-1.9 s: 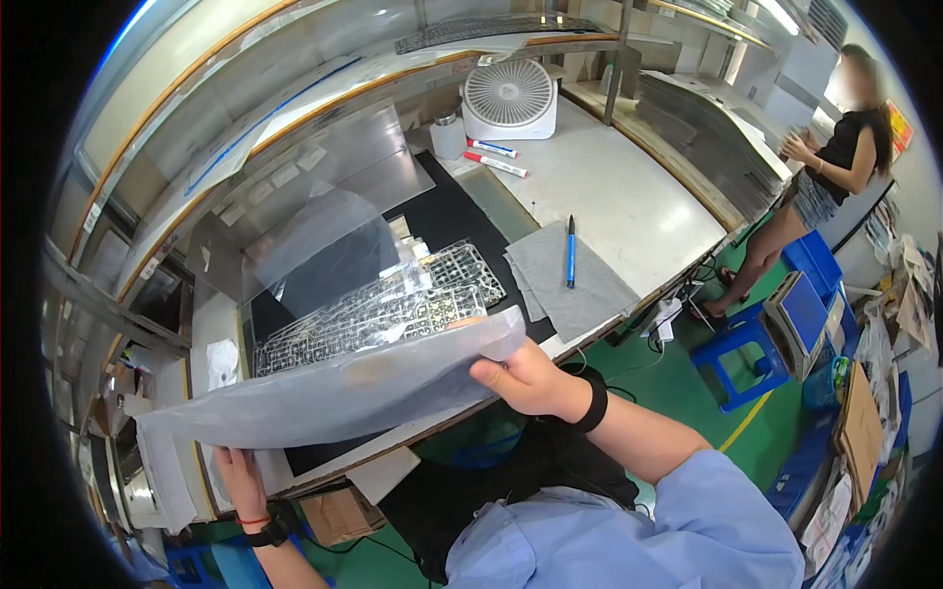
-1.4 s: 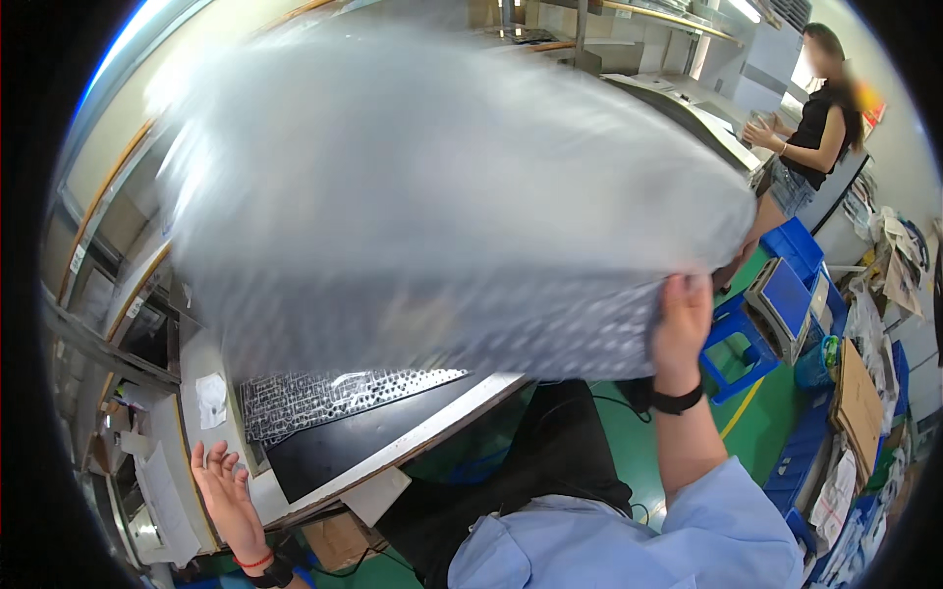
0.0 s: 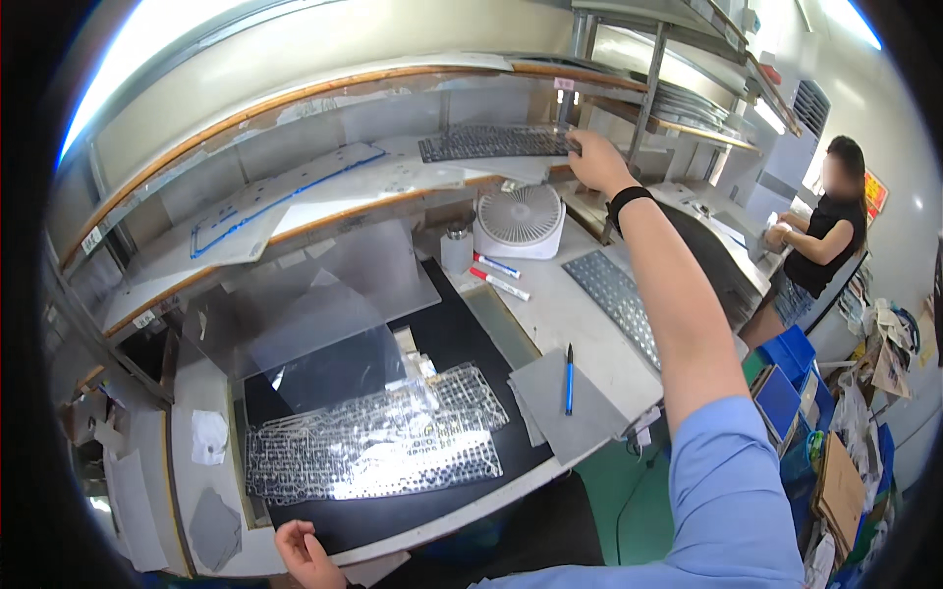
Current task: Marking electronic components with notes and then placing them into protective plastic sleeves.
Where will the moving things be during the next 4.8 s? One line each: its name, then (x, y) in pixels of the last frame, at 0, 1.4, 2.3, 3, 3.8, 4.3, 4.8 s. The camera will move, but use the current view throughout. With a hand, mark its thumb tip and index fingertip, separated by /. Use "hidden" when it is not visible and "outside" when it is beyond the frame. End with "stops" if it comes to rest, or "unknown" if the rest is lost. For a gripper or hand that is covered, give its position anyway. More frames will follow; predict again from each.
bunch of black keyboard membranes: (495, 143) (543, 166) (422, 501) (437, 496) (453, 507) (453, 508) (448, 499)
left hand: (310, 534)/(298, 521) (336, 535)/(324, 517) (315, 542)/(287, 521) (342, 556)/(364, 558) (395, 572)/(401, 569) stops
right hand: (573, 148)/(573, 137) (672, 198)/(671, 190) (552, 449)/(558, 400) (532, 430)/(530, 410) (560, 419)/(552, 398) (566, 415)/(561, 401) (568, 415)/(555, 404)

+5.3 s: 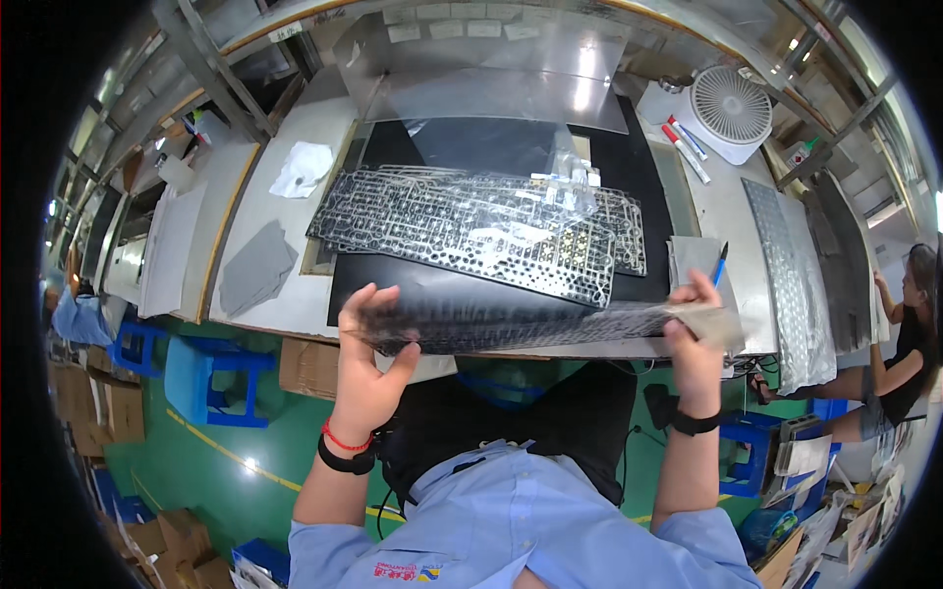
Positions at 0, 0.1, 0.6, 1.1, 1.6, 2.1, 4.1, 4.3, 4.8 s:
bunch of black keyboard membranes: (528, 327) (518, 333) (663, 298) (705, 297) (710, 306) (676, 300) (608, 291) stops
clear plastic bag: (483, 138) (483, 138) (483, 138) (475, 203) (447, 294) (335, 284) (402, 260) (421, 281) (431, 307)
left hand: (409, 344)/(385, 294) (404, 331)/(381, 283) (484, 270)/(486, 229) (482, 285)/(472, 286) (362, 268)/(341, 222) (276, 239)/(270, 239) (445, 357)/(458, 346) (485, 385)/(483, 386) (512, 423)/(528, 403)
right hand: (669, 321)/(693, 276) (648, 328)/(669, 283) (743, 371)/(755, 355) (754, 386)/(764, 371) (756, 389)/(767, 374) (741, 377)/(752, 360) (702, 374)/(735, 354) (616, 443)/(621, 394) (534, 403)/(527, 382)

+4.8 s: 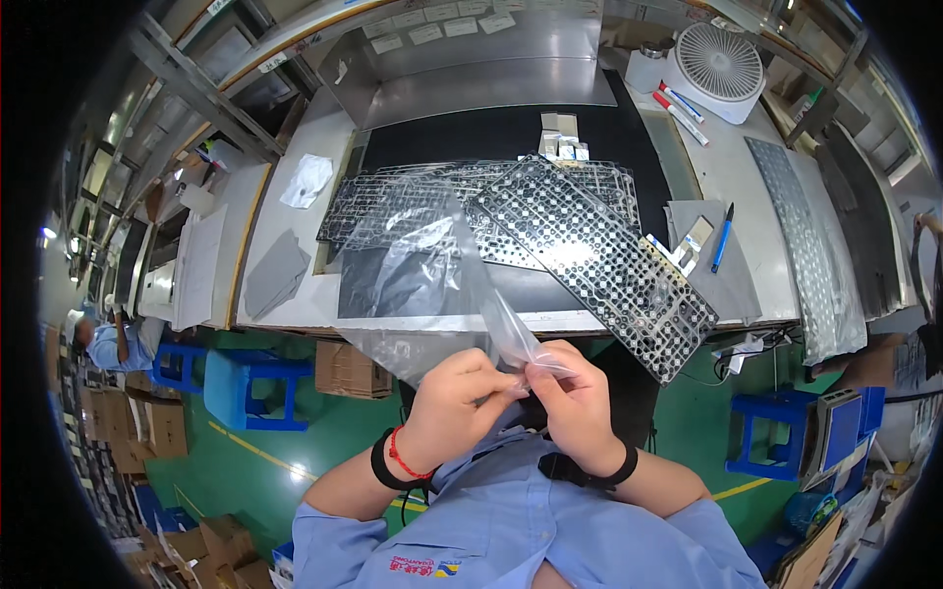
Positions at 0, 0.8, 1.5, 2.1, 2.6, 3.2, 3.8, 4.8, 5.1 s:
bunch of black keyboard membranes: (597, 264) (597, 264) (597, 264) (597, 264) (598, 261) (730, 269) (782, 441) (651, 306) (620, 255)
clear plastic bag: (435, 294) (545, 357) (528, 346) (501, 406) (481, 408) (529, 395) (664, 416) (452, 273) (409, 220)
left hand: (507, 399)/(519, 378) (430, 320)/(420, 287) (383, 292)/(382, 297) (413, 346)/(395, 355) (418, 354)/(426, 334) (495, 293)/(501, 292) (693, 263)/(694, 273) (401, 45)/outside (420, 19)/outside
right hand: (525, 378)/(518, 357) (702, 390)/(695, 389) (749, 337)/(788, 293) (611, 416)/(624, 395) (687, 348)/(668, 345) (829, 419)/(839, 399) (845, 567)/(858, 554) (838, 444)/(855, 410) (833, 419)/(862, 388)

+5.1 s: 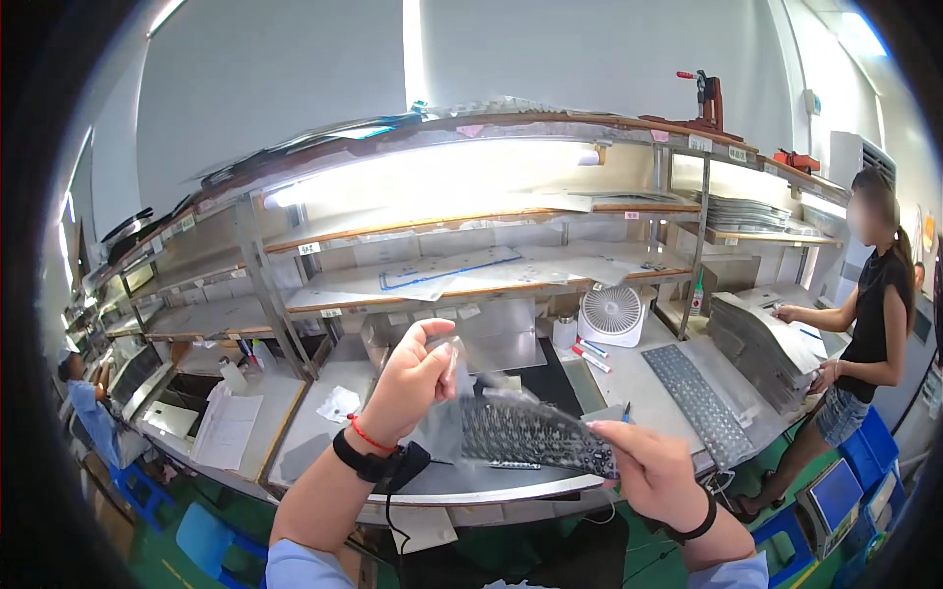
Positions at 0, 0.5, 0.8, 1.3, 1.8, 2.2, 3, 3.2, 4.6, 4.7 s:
bunch of black keyboard membranes: (528, 431) (512, 426) (517, 410) (515, 382) (473, 314) (456, 288) (427, 328) (444, 312) (485, 467) (491, 476)
clear plastic bag: (446, 412) (457, 400) (466, 397) (466, 364) (446, 333) (423, 349) (391, 322) (417, 295) (465, 427) (483, 455)
left hand: (453, 351)/(457, 332) (443, 336)/(446, 322) (451, 342)/(455, 325) (435, 348)/(435, 345) (416, 337)/(393, 346) (399, 335)/(385, 360) (360, 279)/(363, 285) (368, 289)/(368, 287) (367, 403)/(368, 408) (365, 444)/(360, 452)
right hand: (629, 447)/(605, 421) (593, 444)/(574, 416) (583, 432)/(571, 404) (589, 413)/(580, 382) (563, 308)/(528, 274) (554, 275)/(504, 241) (505, 324)/(463, 289) (518, 300)/(489, 272) (551, 416)/(546, 422) (560, 416)/(552, 430)

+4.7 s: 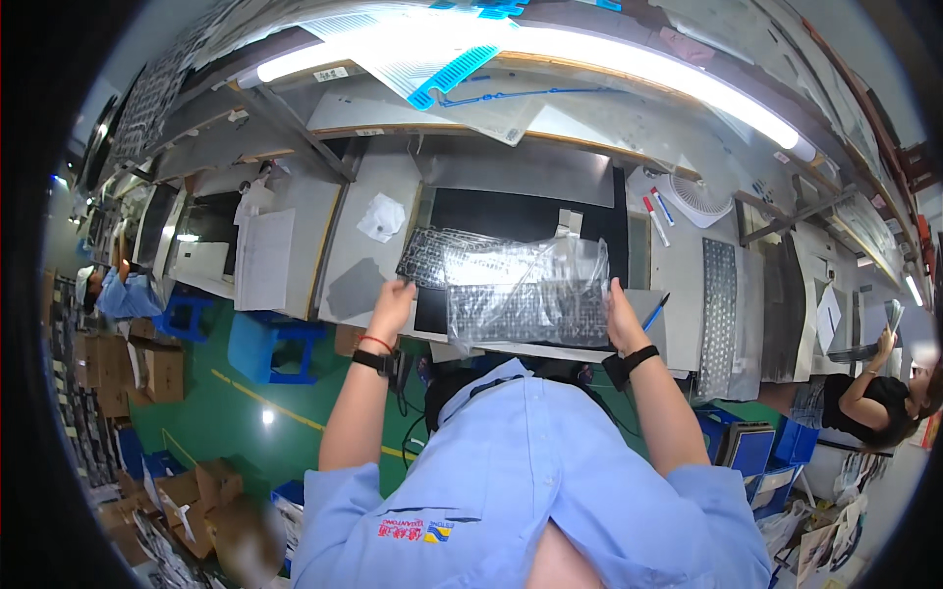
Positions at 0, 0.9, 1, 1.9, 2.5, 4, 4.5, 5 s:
bunch of black keyboard membranes: (528, 312) (531, 317) (531, 319) (526, 263) (469, 302) (558, 311) (526, 260) (527, 287)
clear plastic bag: (526, 293) (529, 296) (530, 301) (526, 255) (471, 282) (560, 258) (539, 231) (534, 269)
left hand: (415, 282)/(408, 282) (453, 313)/(445, 302) (452, 315)/(453, 309) (402, 231)/(411, 232) (388, 226)/(379, 218) (504, 267)/(542, 276) (437, 238)/(448, 233) (416, 289)/(412, 272)
right hand: (608, 286)/(595, 288) (605, 303)/(602, 296) (604, 308)/(602, 302) (654, 258)/(645, 248) (572, 299)/(576, 296) (610, 219)/(551, 197) (656, 242)/(650, 234) (635, 313)/(644, 287)

